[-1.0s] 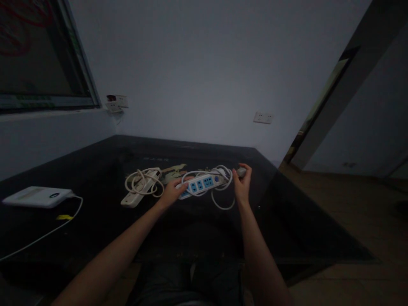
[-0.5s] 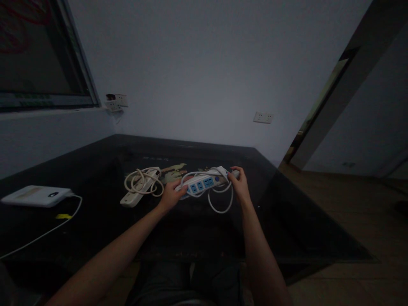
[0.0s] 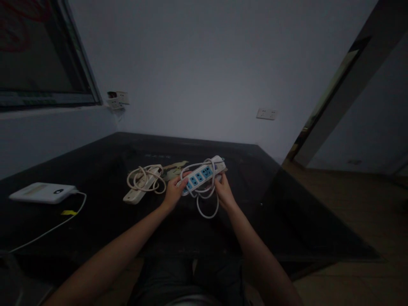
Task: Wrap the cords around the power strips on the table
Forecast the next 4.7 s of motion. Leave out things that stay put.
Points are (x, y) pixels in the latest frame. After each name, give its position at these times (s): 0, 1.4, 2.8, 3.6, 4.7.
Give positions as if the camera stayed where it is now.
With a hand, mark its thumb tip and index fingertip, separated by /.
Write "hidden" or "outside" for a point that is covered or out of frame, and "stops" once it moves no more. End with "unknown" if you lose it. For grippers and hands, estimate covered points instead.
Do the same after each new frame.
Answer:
white and blue power strip with cord: (203, 175) (197, 169) (188, 166) (195, 176) (192, 176)
right hand: (211, 176)/(213, 172) (222, 172)/(223, 174) (248, 173)/(253, 174) (231, 179)/(232, 169) (220, 210)/(220, 213)

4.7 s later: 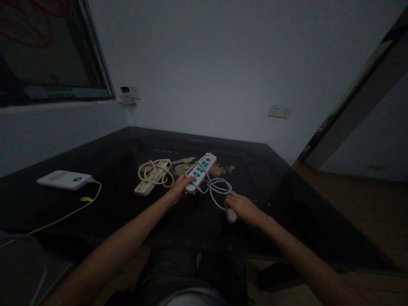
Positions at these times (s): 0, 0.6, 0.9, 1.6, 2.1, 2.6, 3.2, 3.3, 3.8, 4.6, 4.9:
white and blue power strip with cord: (200, 172) (211, 179) (216, 192) (200, 163) (194, 161) (195, 164) (200, 163) (199, 162) (192, 160) (212, 178) (207, 170)
left hand: (196, 177)/(198, 174) (199, 188)/(206, 183) (199, 198)/(210, 196) (193, 172)/(196, 172) (189, 168)/(192, 169) (191, 168)/(193, 168) (192, 169)/(192, 167) (192, 169)/(192, 166) (187, 165)/(186, 165) (190, 182)/(204, 175) (193, 176)/(201, 172)
right hand: (227, 208)/(227, 210) (245, 166)/(245, 171) (227, 168)/(228, 173) (238, 177)/(237, 182) (252, 179)/(251, 183) (255, 182)/(250, 183) (204, 210)/(198, 201) (203, 210)/(197, 199) (230, 198)/(225, 201) (233, 198)/(228, 202) (237, 196)/(232, 200)

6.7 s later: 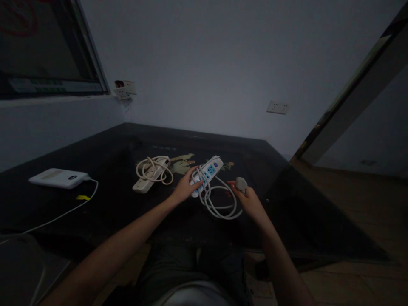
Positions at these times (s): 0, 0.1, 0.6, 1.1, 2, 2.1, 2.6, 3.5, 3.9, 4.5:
white and blue power strip with cord: (207, 173) (206, 174) (207, 173) (207, 174) (208, 175) (208, 175) (207, 178) (208, 178) (207, 179) (209, 184)
left hand: (203, 182)/(199, 167) (203, 181)/(199, 167) (203, 182)/(199, 167) (203, 182)/(199, 168) (203, 183)/(200, 168) (203, 184)/(200, 168) (204, 185)/(201, 170) (206, 191)/(204, 171) (204, 190)/(205, 170) (206, 194)/(210, 175)
right hand: (231, 186)/(227, 185) (232, 187)/(230, 186) (239, 199)/(243, 198) (248, 206)/(244, 198) (239, 203)/(234, 204) (239, 200)/(229, 198) (231, 198)/(220, 191) (217, 166)/(219, 168) (212, 164)/(216, 165) (199, 147)/(199, 146)

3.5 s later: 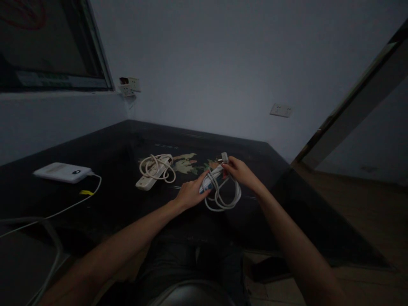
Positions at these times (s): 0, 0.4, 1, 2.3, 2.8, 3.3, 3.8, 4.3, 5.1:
left hand: (208, 191)/(207, 171) (206, 189)/(208, 169) (208, 194)/(213, 175) (206, 179)/(208, 182) (205, 178)/(207, 180) (206, 177)/(206, 178) (209, 181)/(207, 182) (208, 182)/(207, 182) (204, 184)/(208, 180)
right hand: (221, 166)/(223, 169) (216, 164)/(219, 165) (204, 147)/(204, 145) (216, 163)/(214, 163) (219, 166)/(217, 159) (227, 168)/(224, 167) (233, 165)/(230, 168) (235, 166)/(234, 167) (232, 163)/(227, 162)

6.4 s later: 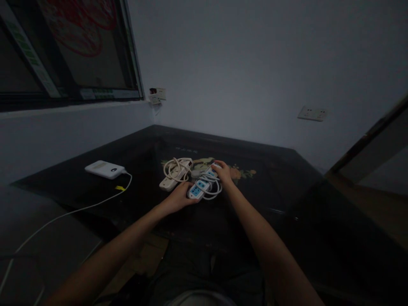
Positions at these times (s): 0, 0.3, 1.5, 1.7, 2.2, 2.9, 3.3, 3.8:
left hand: (199, 201)/(196, 189) (196, 199)/(195, 188) (238, 190)/(237, 196) (237, 188)/(237, 195) (240, 185)/(241, 191) stops
right hand: (212, 166)/(214, 162) (205, 162)/(205, 161) (236, 180)/(228, 184) (236, 181)/(229, 184) (233, 182)/(230, 185) (229, 184)/(228, 186) stops

